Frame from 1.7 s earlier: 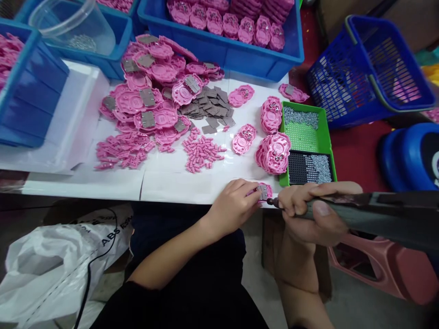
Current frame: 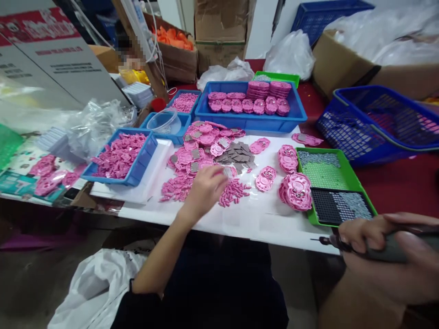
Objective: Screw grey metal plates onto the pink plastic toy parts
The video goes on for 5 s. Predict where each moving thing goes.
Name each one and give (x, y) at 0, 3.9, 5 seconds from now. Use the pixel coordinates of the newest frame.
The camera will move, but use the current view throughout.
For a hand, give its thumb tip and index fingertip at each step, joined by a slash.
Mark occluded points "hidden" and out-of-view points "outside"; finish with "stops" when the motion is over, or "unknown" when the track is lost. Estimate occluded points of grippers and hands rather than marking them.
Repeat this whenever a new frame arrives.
grey electric screwdriver: (398, 247) (422, 273) outside
pink plastic toy part: (298, 190) (298, 190) (268, 216)
left hand: (229, 182)/(229, 180) (232, 237)/(241, 233) (278, 213)/(272, 214)
right hand: (387, 238)/(393, 221) outside/(431, 247) (424, 193)/(423, 187)

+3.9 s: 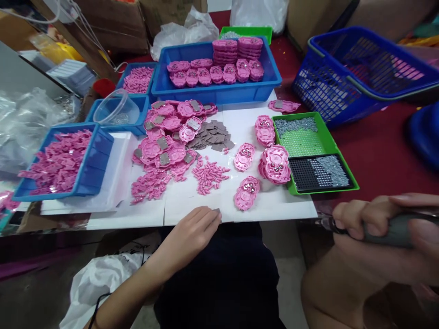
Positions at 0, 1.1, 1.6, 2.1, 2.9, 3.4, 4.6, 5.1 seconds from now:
grey electric screwdriver: (394, 230) outside outside (408, 154) (318, 172) (311, 173) stops
pink plastic toy part: (247, 193) (248, 197) (248, 197) (254, 209) stops
grey metal plate: (219, 216) hidden hidden hidden (256, 199) stops
left hand: (214, 226)/(224, 219) (259, 191)/(254, 192) (256, 192)/(257, 194) (256, 203)/(261, 200) (258, 202)/(261, 198) (256, 202)/(260, 188) (257, 201)/(262, 197) (256, 201)/(261, 188)
right hand: (418, 215)/(404, 202) (401, 144)/(400, 138) (396, 143)/(398, 137) unknown

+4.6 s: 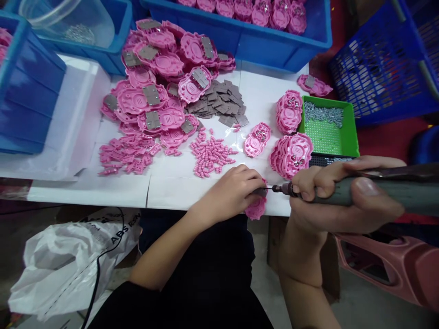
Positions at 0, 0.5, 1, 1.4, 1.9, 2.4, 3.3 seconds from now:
grey electric screwdriver: (377, 190) (382, 190) (382, 191) (377, 187) (367, 174) (367, 174) outside
left hand: (261, 193)/(267, 190) (260, 194)/(269, 180) (262, 195)/(269, 185) (260, 195)/(267, 185) (257, 194)/(268, 181) (256, 193)/(267, 183) (262, 194)/(271, 184)
right hand: (351, 182)/(356, 165) (351, 180)/(358, 167) (357, 183)/(369, 168) (353, 181)/(359, 167) (320, 167)/(323, 162) (315, 169)/(319, 162) outside/(427, 183)

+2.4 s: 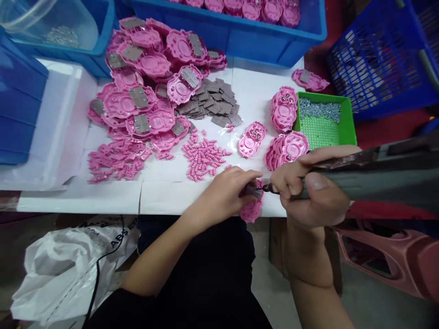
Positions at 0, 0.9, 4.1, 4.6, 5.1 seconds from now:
grey electric screwdriver: (360, 179) outside outside (404, 186) (362, 180)
left hand: (251, 194)/(263, 184) (258, 195)/(266, 185) (264, 223)/(268, 226) (259, 213)/(263, 212) (258, 213)/(262, 212)
right hand: (306, 173)/(310, 165) outside/(426, 189) outside/(431, 245) (328, 169)/(338, 161) (298, 168)/(306, 166)

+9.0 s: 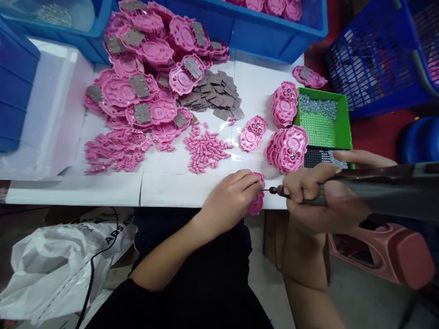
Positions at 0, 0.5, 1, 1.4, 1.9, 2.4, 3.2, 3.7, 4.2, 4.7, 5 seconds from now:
grey electric screwdriver: hidden hidden (389, 203) (394, 200) (387, 196) (390, 176) (431, 154) outside outside outside outside
pink plastic toy part: (256, 194) (256, 195) (256, 196) (257, 197) (256, 197) (256, 197) (257, 196) (269, 209) (268, 204) (272, 202) (271, 197)
grey metal plate: hidden hidden hidden (260, 188) (259, 187) (260, 187) (258, 187) (268, 198) (263, 193) stops
left hand: (258, 192)/(266, 188) (259, 192)/(265, 188) (260, 191)/(263, 187) (253, 186)/(264, 177) (249, 187)/(267, 172) (248, 187)/(267, 168) (250, 188)/(266, 169) (265, 197)/(278, 184) (271, 206)/(271, 195) (266, 207)/(271, 191) (269, 206)/(269, 189)

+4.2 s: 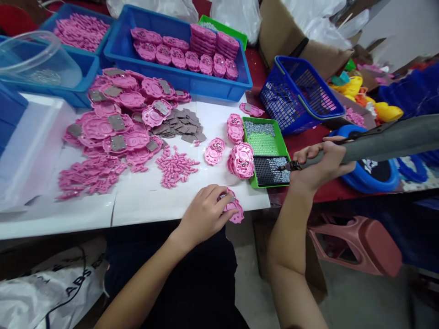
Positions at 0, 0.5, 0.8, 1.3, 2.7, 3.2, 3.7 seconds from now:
grey electric screwdriver: (370, 144) (364, 141) (360, 139) (314, 192) (274, 195) (277, 197) hidden
left hand: (235, 207)/(234, 198) (233, 210)/(234, 195) (234, 209)/(232, 193) (233, 209)/(233, 197) (234, 207)/(231, 200) (233, 207)/(230, 200) (227, 214)/(233, 210)
right hand: (327, 143)/(333, 144) (322, 141)/(326, 141) (318, 139)/(324, 141) (293, 188)/(296, 177) (246, 194)/(250, 208) (256, 193)/(259, 186) unknown

